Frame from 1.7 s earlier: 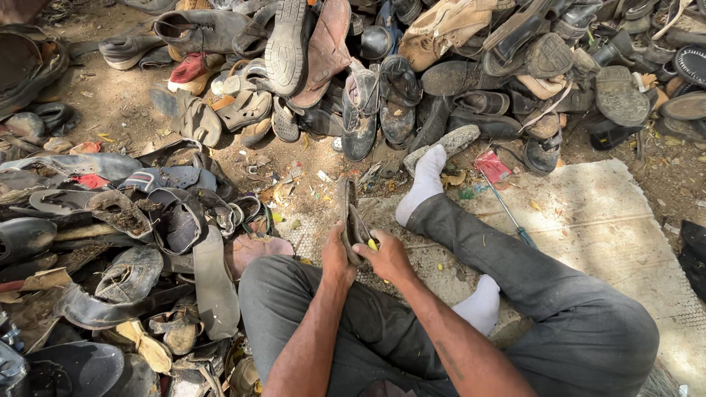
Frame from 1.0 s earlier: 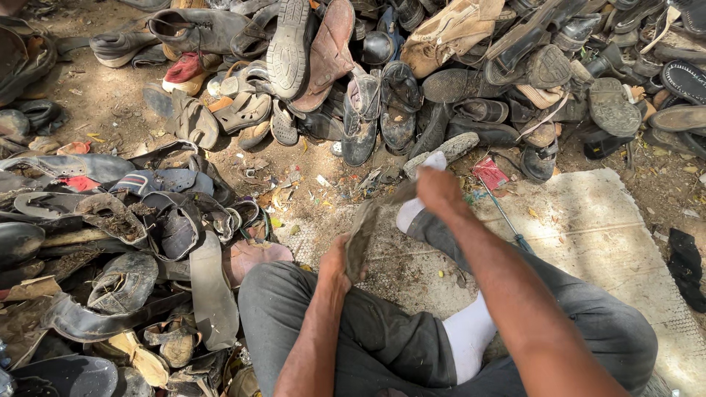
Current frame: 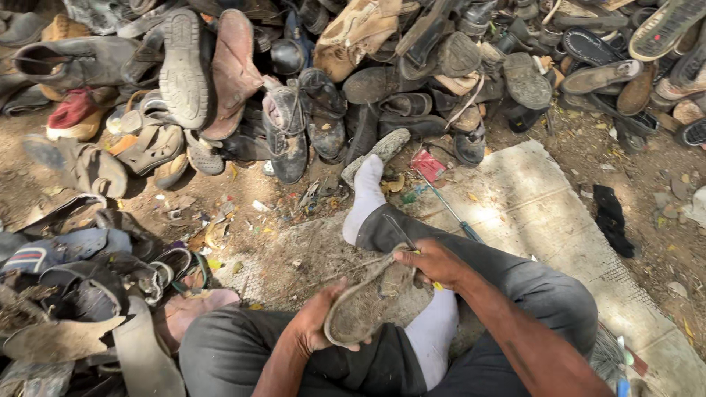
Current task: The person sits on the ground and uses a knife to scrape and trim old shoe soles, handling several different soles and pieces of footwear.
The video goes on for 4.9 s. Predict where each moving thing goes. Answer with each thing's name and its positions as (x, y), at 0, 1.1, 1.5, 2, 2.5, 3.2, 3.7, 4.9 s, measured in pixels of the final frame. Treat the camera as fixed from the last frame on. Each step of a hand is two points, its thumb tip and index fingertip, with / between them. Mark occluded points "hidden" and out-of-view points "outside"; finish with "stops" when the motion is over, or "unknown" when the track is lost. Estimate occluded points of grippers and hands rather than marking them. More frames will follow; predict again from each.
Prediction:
yellow-handled knife: (419, 256) (465, 181) (395, 224) (380, 265) (361, 284) (353, 273) (354, 279) (345, 298)
worn brown shoe sole: (373, 300) hidden hidden (482, 336) hidden hidden hidden hidden
small black shoe: (469, 144) (475, 141) (341, 234) (329, 268) (335, 257) (337, 253) (341, 253) (349, 256)
left hand: (341, 277)/(367, 292) (343, 254)/(346, 263) (292, 244)/(288, 238) (315, 276)/(313, 272) (327, 274)/(326, 272) (339, 274)/(331, 272) (341, 271)/(331, 267) (341, 266)/(337, 268)
right hand: (401, 253)/(400, 257) (478, 156)/(479, 163) (377, 231)/(382, 230) (377, 275)/(378, 272) (365, 302)/(365, 296) (365, 290)/(359, 264) (364, 301)/(358, 279) (343, 309)/(336, 307)

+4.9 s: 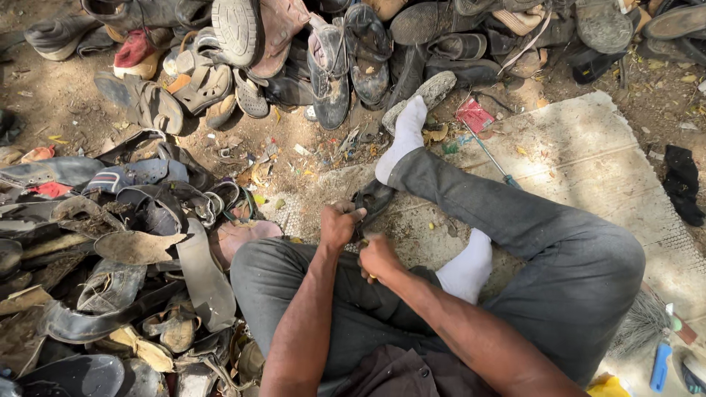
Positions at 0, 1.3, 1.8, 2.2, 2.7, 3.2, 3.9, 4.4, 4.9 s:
yellow-handled knife: (365, 243) (392, 272) (407, 262) (421, 243) (415, 238) (408, 231) (400, 223) (397, 215) (396, 234)
small black shoe: (370, 203) (388, 215) (401, 219) (399, 202) (403, 198) (410, 202) (391, 201) (384, 195) (383, 202)
left hand: (362, 212)/(358, 214) (384, 200)/(384, 203) (404, 248)/(400, 241) (415, 226)/(413, 219) (423, 213)/(420, 209) (413, 183)/(415, 183) (391, 215)/(387, 206) (387, 205)/(383, 203) (387, 204)/(383, 202)
right hand: (362, 252)/(356, 250) (388, 260)/(381, 258) (403, 268)/(399, 260) (413, 247)/(411, 246) (408, 241)/(404, 242) (390, 225)/(395, 227) (395, 227)/(397, 223) (392, 216)/(397, 219) (396, 237)/(401, 238)

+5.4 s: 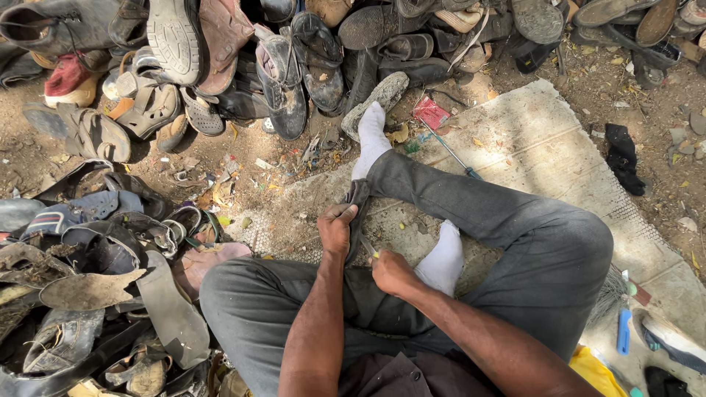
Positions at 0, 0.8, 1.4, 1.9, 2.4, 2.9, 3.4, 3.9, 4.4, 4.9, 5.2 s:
yellow-handled knife: (372, 250) (371, 250) (364, 270) (364, 274) (359, 226) (351, 234) (352, 241) (355, 252) (377, 279) (394, 252) (396, 256)
small black shoe: (355, 212) (349, 217) (344, 213) (346, 205) (307, 208) (317, 219) (304, 221) (292, 246) (239, 253) (359, 210) (380, 232)
left hand: (354, 210)/(353, 210) (343, 197)/(342, 194) (328, 195)/(334, 193) (364, 230)/(332, 216) (339, 233)/(323, 236) (331, 233)/(324, 243) (322, 239)/(318, 251) (323, 249)/(323, 264) (277, 253)/(278, 257) (349, 233)/(340, 220) (365, 254)/(361, 236)
right hand: (370, 258)/(378, 266) (370, 253)/(380, 264) (359, 273)/(360, 282) (361, 275)/(358, 284) (362, 230)/(359, 218) (365, 241)/(352, 236) (368, 242)/(358, 242) (374, 253)/(364, 252) (389, 277)/(381, 273) (404, 261)/(398, 247) (402, 265)/(396, 250)

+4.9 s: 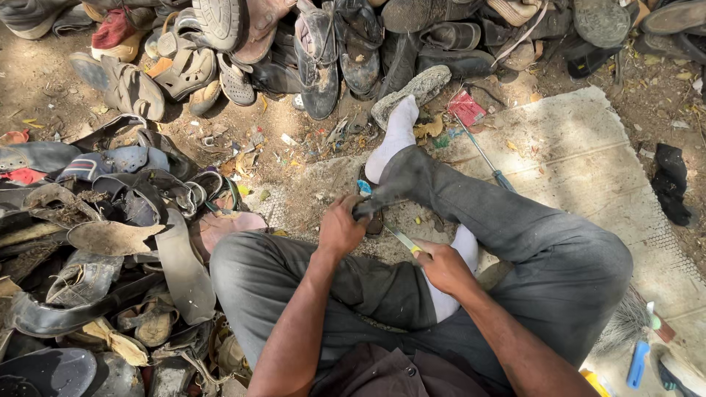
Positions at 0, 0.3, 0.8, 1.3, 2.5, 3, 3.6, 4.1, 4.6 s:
yellow-handled knife: (408, 244) (410, 248) (411, 243) (394, 227) (601, 48) (422, 74) (361, 125) (380, 216) (370, 223)
small black shoe: (381, 198) (398, 224) (354, 186) hidden (93, 180) stops
dirt-crusted grey sole: (417, 92) (417, 92) (417, 92) (417, 92) (417, 92) (395, 89) (332, 145) (326, 197) (341, 197)
left hand: (366, 218)/(359, 203) (378, 241)/(377, 222) (343, 212)/(342, 210) (91, 205)/(106, 200) (311, 179)/(312, 196) (325, 174)/(317, 195) (293, 166)/(292, 171) (304, 204)/(288, 197) (327, 212)/(322, 211)
right hand: (417, 255)/(413, 240) (415, 258)/(411, 243) (421, 257)/(419, 240) (395, 249)/(405, 251) (576, 50)/(562, 63) (432, 85)/(427, 62) (363, 147)/(370, 129) (383, 222)/(382, 231) (379, 240)/(378, 243)

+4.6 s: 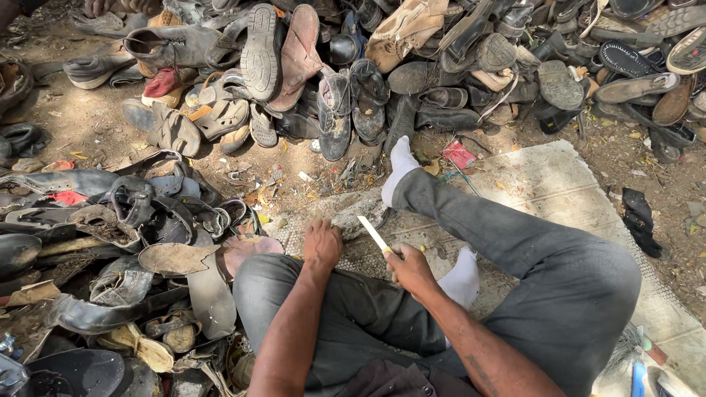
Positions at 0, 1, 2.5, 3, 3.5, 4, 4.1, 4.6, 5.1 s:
yellow-handled knife: (378, 239) (368, 227) (390, 216) (387, 212) (383, 209) (381, 205) (386, 219) (390, 222) (389, 225)
left hand: (337, 232)/(332, 232) (357, 232)/(355, 224) (376, 222)/(354, 192) (373, 227)/(357, 194) (372, 227)/(358, 195) (372, 225)/(357, 195) (373, 223)/(356, 195) stops
right hand: (386, 255)/(385, 258) (371, 235)/(376, 233) (395, 229)/(394, 227) (392, 223)/(391, 216) (389, 221)/(388, 214) (384, 219)/(387, 211) (387, 231)/(391, 223) (393, 232)/(397, 223) (390, 236)/(394, 223)

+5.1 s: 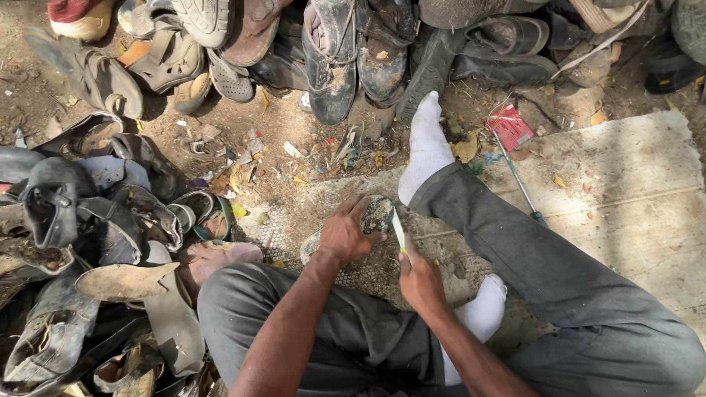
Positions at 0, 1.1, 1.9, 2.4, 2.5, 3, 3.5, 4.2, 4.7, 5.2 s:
yellow-handled knife: (399, 236) (389, 247) (383, 258) (383, 270) (386, 276) (376, 287) (388, 285) (385, 266) (398, 281) (402, 269)
dirt-crusted grey sole: (359, 225) (354, 224) (358, 215) (359, 216) (359, 218) (361, 214) (358, 201) (363, 207) (364, 206) (365, 201)
left hand: (384, 239)/(363, 195) (362, 215)/(361, 195) (360, 204)/(350, 195) (355, 208)/(350, 196) (357, 206)/(349, 196) (358, 204)/(348, 190) (355, 187)/(338, 178) (390, 218)/(390, 213) (394, 209)/(391, 205) (393, 201)/(391, 197)
right hand: (400, 253)/(405, 233) (394, 263)/(395, 245) (390, 267)/(382, 261) (388, 277)/(381, 267) (390, 285)/(386, 279) (382, 299)/(380, 281) (395, 304)/(395, 281) (389, 287)/(392, 277) (398, 297)/(402, 279) (403, 282)/(404, 269)

